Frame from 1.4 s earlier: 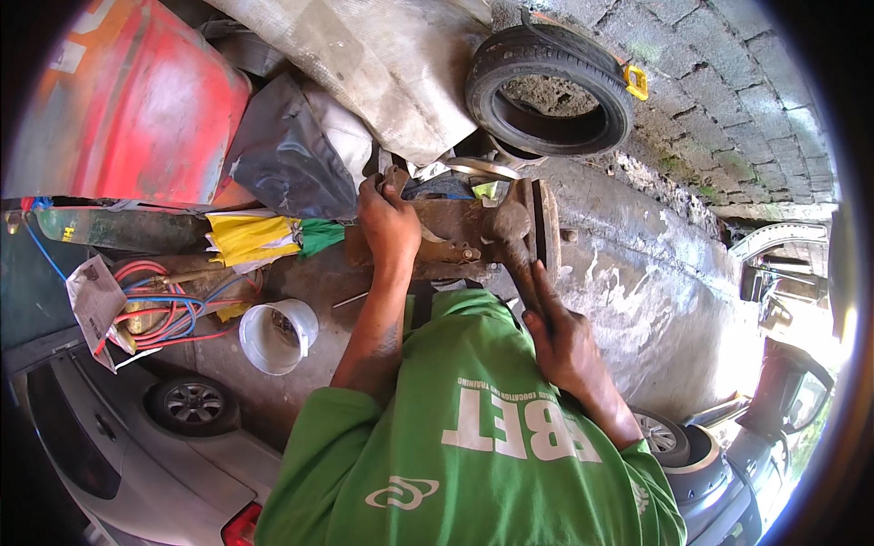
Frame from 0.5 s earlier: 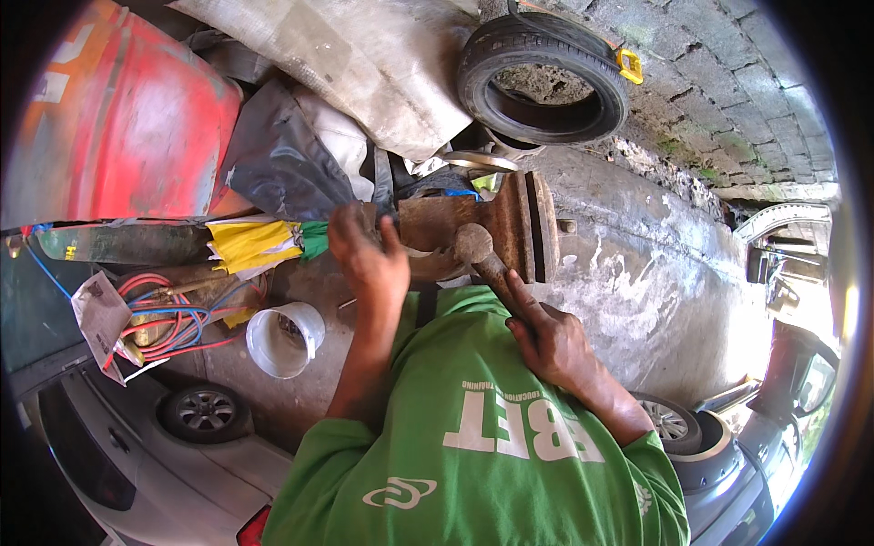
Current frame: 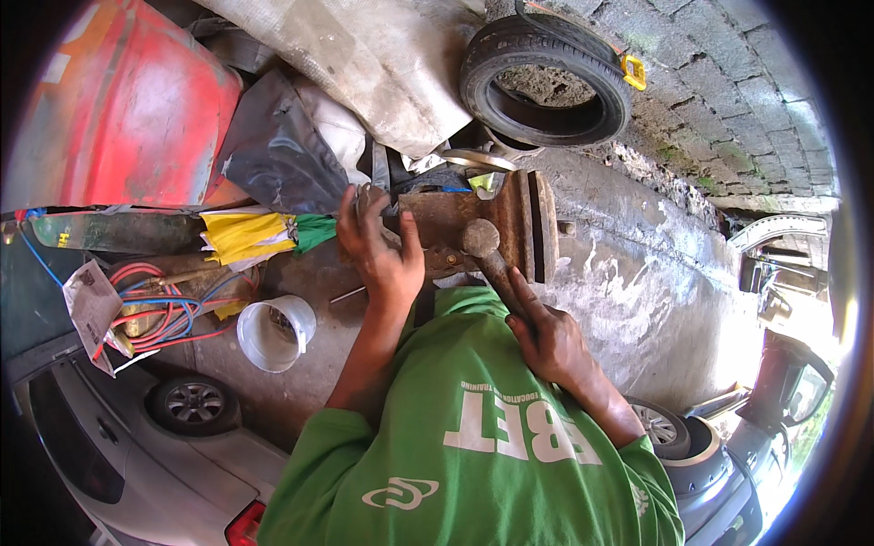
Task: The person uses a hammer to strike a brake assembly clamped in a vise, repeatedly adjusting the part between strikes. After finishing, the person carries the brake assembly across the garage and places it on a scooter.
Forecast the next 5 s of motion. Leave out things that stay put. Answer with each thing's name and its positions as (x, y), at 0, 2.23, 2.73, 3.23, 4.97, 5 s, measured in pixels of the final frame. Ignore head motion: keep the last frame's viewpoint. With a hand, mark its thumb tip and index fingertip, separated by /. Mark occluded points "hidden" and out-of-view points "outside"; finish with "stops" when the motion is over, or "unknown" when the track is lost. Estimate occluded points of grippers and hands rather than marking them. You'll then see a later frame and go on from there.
rusty sledge hammer: (497, 270) (526, 232) (499, 255) (507, 243) (495, 266) (496, 265)
curved metal brake shoe: (426, 261) (439, 257) (409, 243) (438, 244) (425, 264) (431, 263)
left hand: (404, 218)/(377, 197) (403, 191)/(362, 179) (364, 192)/(352, 176) (400, 215)/(388, 188) (421, 241)/(403, 239) (421, 242)/(401, 241)
right hand: (516, 326)/(520, 266) (545, 309)/(554, 247) (513, 309)/(520, 258) (524, 310)/(529, 249) (513, 314)/(522, 262) (511, 315)/(521, 262)

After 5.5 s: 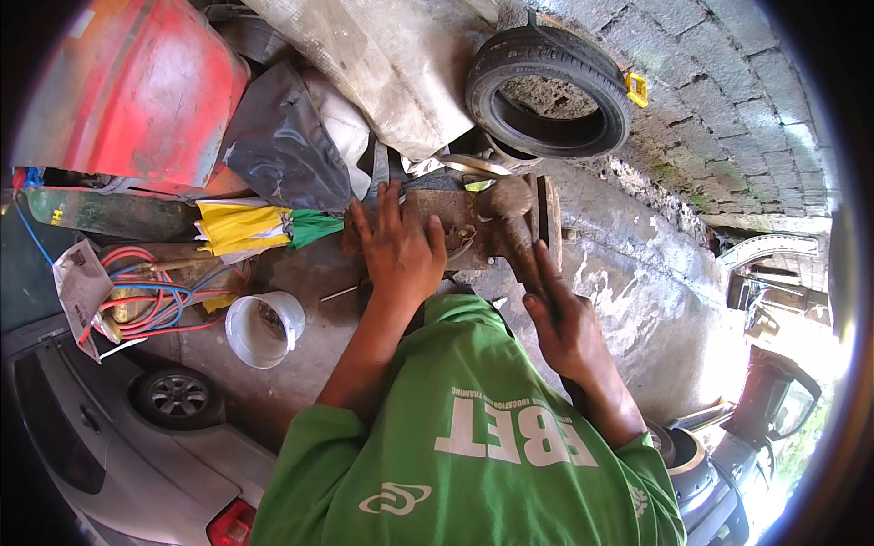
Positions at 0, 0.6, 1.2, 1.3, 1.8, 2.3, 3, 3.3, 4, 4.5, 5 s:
rusty sledge hammer: (519, 239) (500, 249) (500, 250) (503, 250) (515, 245) (508, 233) (494, 243) (506, 238) (515, 220) (498, 230) (673, 217)
curved metal brake shoe: (452, 242) (450, 243) (421, 251) (412, 252) (409, 250) (448, 240) (440, 252) (437, 256) (441, 236) (454, 225) (458, 235)
left hand: (435, 218)/(407, 192) (437, 206)/(394, 174) (431, 246)/(416, 237) (430, 248)/(407, 241) (408, 253)/(387, 258) (432, 214)/(403, 191) (431, 208)/(392, 183) (447, 244)/(432, 217) (443, 260)/(437, 243) (441, 200)/(410, 173) (435, 203)/(400, 171)
right hand: (530, 307)/(542, 243) (522, 313)/(522, 254) (514, 300)/(519, 246) (516, 301)/(523, 247) (523, 287)/(533, 240) (519, 298)/(528, 237) (502, 299)/(509, 242) (519, 291)/(526, 239) (532, 292)/(541, 232) (514, 293)/(520, 234) (599, 292)/(657, 226)

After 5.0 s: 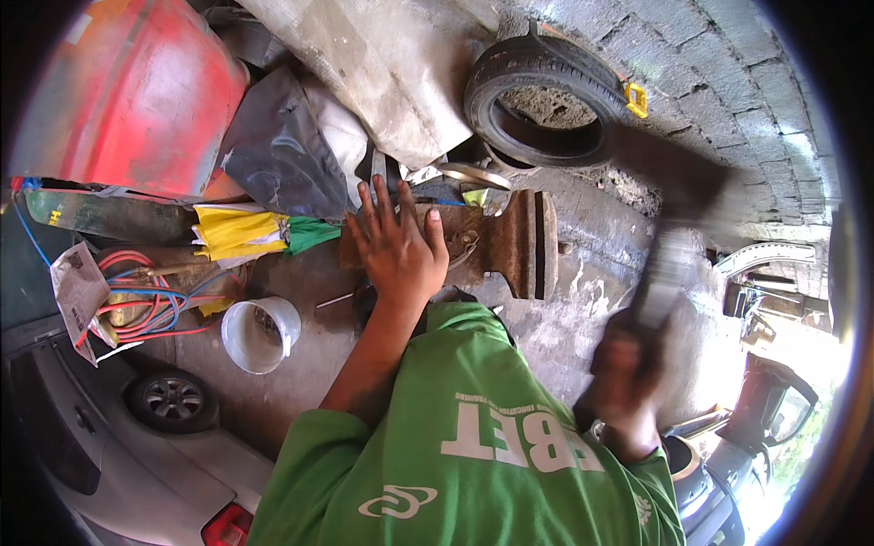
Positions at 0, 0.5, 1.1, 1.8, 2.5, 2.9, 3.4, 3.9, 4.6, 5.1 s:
rusty sledge hammer: (669, 239) (545, 232) (506, 252) (518, 244) (527, 242) (520, 252) (520, 233) (493, 259) (509, 253) (507, 251)
curved metal brake shoe: (455, 250) (451, 258) (429, 258) (452, 250) (438, 269) (424, 255) (447, 248) (431, 249) (408, 251) (362, 272)
left hand: (432, 217)/(397, 184) (428, 219)/(401, 200) (422, 247)/(392, 239) (429, 220)/(401, 189) (426, 235)/(415, 214) (433, 278)/(422, 261) (430, 222)/(401, 190) (426, 212)/(394, 183) (403, 270)/(397, 249) (351, 294)/(347, 280)
right hand: (593, 312)/(653, 247) (553, 306)/(573, 243) (522, 320)/(532, 263) (533, 311)/(550, 248) (540, 317)/(553, 254) (533, 319)/(543, 265) (533, 299)/(549, 241) (504, 308)/(513, 254) (518, 296)/(525, 256) (516, 292)/(525, 249)

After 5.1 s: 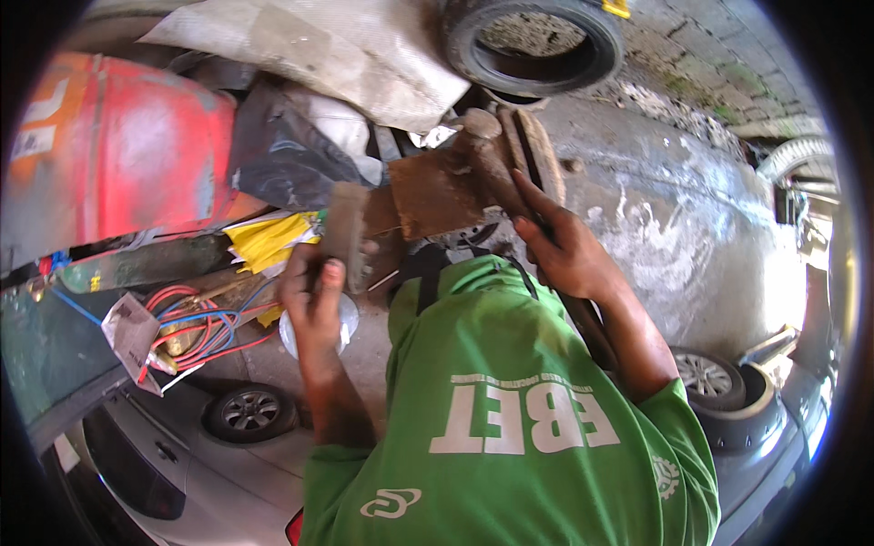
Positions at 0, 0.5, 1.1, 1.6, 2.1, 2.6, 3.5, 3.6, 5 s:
rusty sledge hammer: (500, 180) (512, 180) (513, 178) (512, 179) (512, 176) (511, 181) (503, 182) (501, 183) (444, 278)
curved metal brake shoe: (347, 238) (351, 269) (367, 261) (369, 274) (369, 237) (367, 233) (346, 245) (348, 244) (307, 233)
left hand: (337, 260)/(337, 249) (309, 281)/(341, 239) (316, 229)/(359, 226) (313, 237)/(360, 252) (304, 200)/(363, 221) (308, 199)/(361, 211) (320, 236)/(346, 233) (321, 234)/(347, 231) (305, 213)/(322, 221)
right hand: (519, 221)/(521, 174) (524, 217)/(524, 174) (525, 216)/(525, 173) (527, 219)/(526, 180) (524, 219)/(524, 174) (518, 221)/(518, 172) (516, 223)/(517, 173) (517, 223)/(517, 172) (423, 348)/(471, 316)

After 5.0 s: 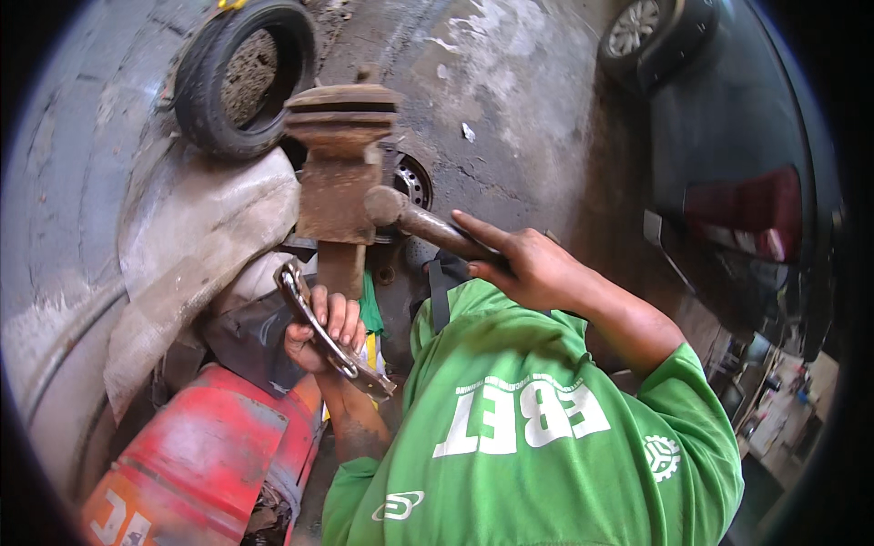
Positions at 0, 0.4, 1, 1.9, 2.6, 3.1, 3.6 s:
rusty sledge hammer: (434, 229) (560, 266) (547, 341) (536, 331) stops
curved metal brake shoe: (322, 334) (450, 284) (425, 297) (394, 332) (429, 236) (440, 242) (577, 273)
round brake drum with studs: hidden (471, 250) (471, 250) (471, 250) (467, 251) (486, 263) (610, 330)
left hand: (303, 328)/(318, 317) (445, 279)/(445, 274) (436, 311)/(424, 311) (410, 345)/(396, 341) (446, 236)/(434, 249) (459, 254)/(443, 252) (583, 294)/(568, 286)
right hand: (474, 270)/(462, 211) (569, 283)/(582, 260) (556, 346)/(563, 342) (495, 263)/(500, 265) (494, 246)/(489, 261) (512, 265)/(500, 274) (623, 350)/(616, 335)

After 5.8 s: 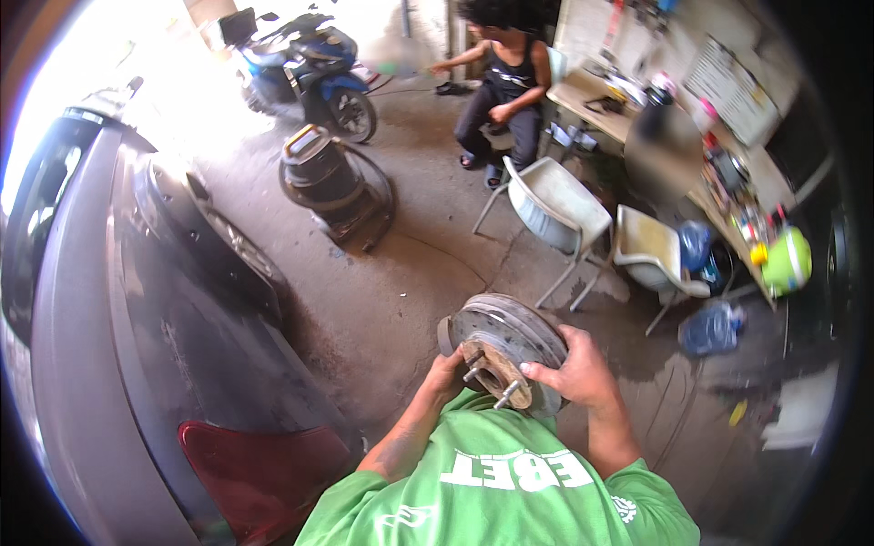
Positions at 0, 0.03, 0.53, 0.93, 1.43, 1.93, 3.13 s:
curved metal brake shoe: (447, 336) (442, 328) (322, 228) (262, 203) (210, 189) (191, 150) (277, 107)
round brake drum with studs: (505, 354) (502, 338) (355, 191) (274, 157) (219, 121) (236, 106) (283, 103)
left hand: (465, 357)/(476, 359) (461, 343)/(472, 345) (331, 219)/(348, 221) (267, 190)/(282, 192) (216, 176)/(221, 189) (199, 144)/(198, 152) (277, 106)/(276, 111)
right hand: (527, 372)/(543, 344) (523, 355)/(536, 326) (352, 172)/(365, 160) (261, 134)/(268, 131) (223, 119)/(228, 115) (238, 107)/(245, 102) (274, 108)/(280, 106)

